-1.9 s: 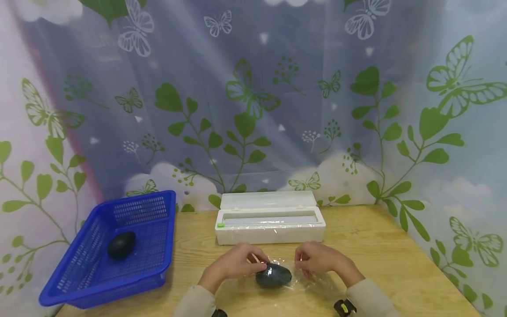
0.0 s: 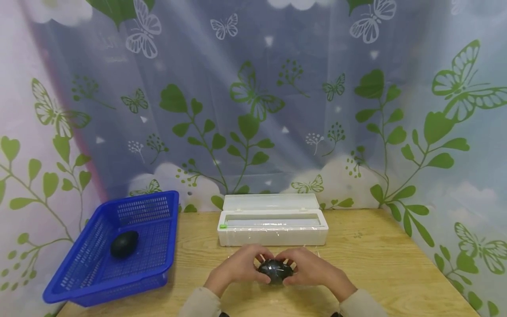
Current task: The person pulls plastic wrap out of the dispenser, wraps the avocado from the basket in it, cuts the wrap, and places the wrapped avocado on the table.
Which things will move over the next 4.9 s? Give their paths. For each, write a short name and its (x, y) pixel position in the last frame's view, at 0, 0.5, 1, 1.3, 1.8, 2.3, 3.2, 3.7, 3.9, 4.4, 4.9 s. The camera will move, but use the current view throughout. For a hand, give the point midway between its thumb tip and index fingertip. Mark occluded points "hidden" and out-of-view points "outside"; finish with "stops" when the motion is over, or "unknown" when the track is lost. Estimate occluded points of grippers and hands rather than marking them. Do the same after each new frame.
dark green avocado: (275, 271) (274, 270) (272, 266) (272, 265) (271, 264) (272, 263) (272, 259) stops
clear plastic wrap sheet: (275, 264) (274, 263) (272, 261) (273, 260) (271, 260) (272, 258) stops
left hand: (272, 265) (269, 261) (269, 255) (272, 260) (270, 257) (271, 252) stops
right hand: (278, 266) (277, 260) (274, 260) (274, 258) (272, 256) (275, 255) (274, 250) stops

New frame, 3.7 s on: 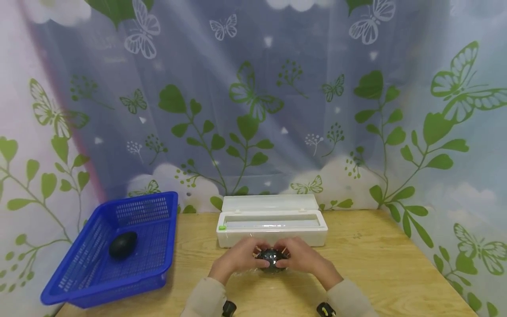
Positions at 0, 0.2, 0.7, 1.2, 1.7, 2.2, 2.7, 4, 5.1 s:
dark green avocado: (272, 259) (271, 260) (272, 259) (271, 259) (271, 259) (271, 260) (271, 260) (272, 265) (275, 278)
left hand: (270, 253) (269, 254) (269, 252) (269, 252) (268, 252) (268, 251) (268, 251) (270, 253) (243, 228)

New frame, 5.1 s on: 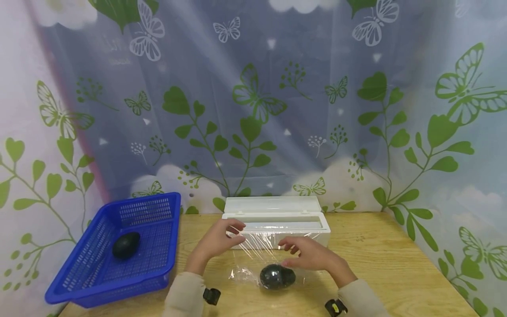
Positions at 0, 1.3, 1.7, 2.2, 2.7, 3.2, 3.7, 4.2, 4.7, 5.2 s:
left hand: (246, 229) (231, 226) stops
right hand: (279, 249) (281, 245) (282, 245) (281, 246) (279, 245) (256, 231) (238, 230) (229, 230) (228, 231) (232, 230)

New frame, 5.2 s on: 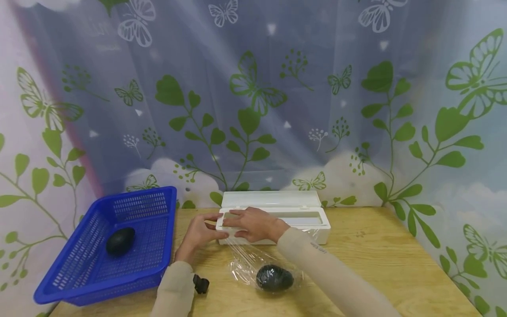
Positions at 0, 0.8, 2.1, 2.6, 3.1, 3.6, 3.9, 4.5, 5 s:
right hand: (230, 227) (229, 226) (243, 228) (246, 227) (252, 227) (266, 227) (267, 228) (271, 228) (272, 228)

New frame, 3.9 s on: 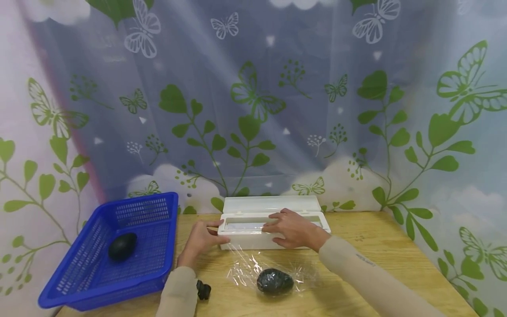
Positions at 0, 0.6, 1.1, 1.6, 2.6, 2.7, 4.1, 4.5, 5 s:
right hand: (267, 232) (271, 232) (272, 232) (273, 232) (290, 231) (296, 230) (322, 229) stops

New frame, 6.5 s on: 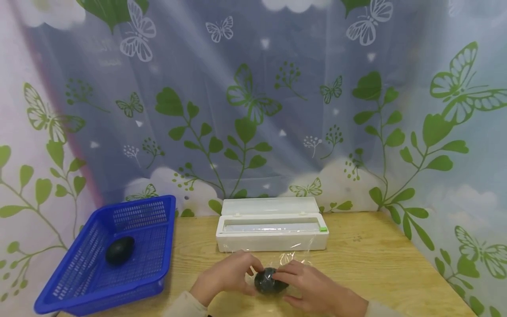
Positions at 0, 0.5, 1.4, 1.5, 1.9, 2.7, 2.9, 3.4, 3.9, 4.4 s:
left hand: (260, 278) (265, 273) (264, 278) (267, 275) (269, 278) (267, 269) (268, 273) stops
right hand: (277, 282) (272, 275) (271, 280) (272, 278) (273, 272) (272, 272) (272, 272) (271, 271) stops

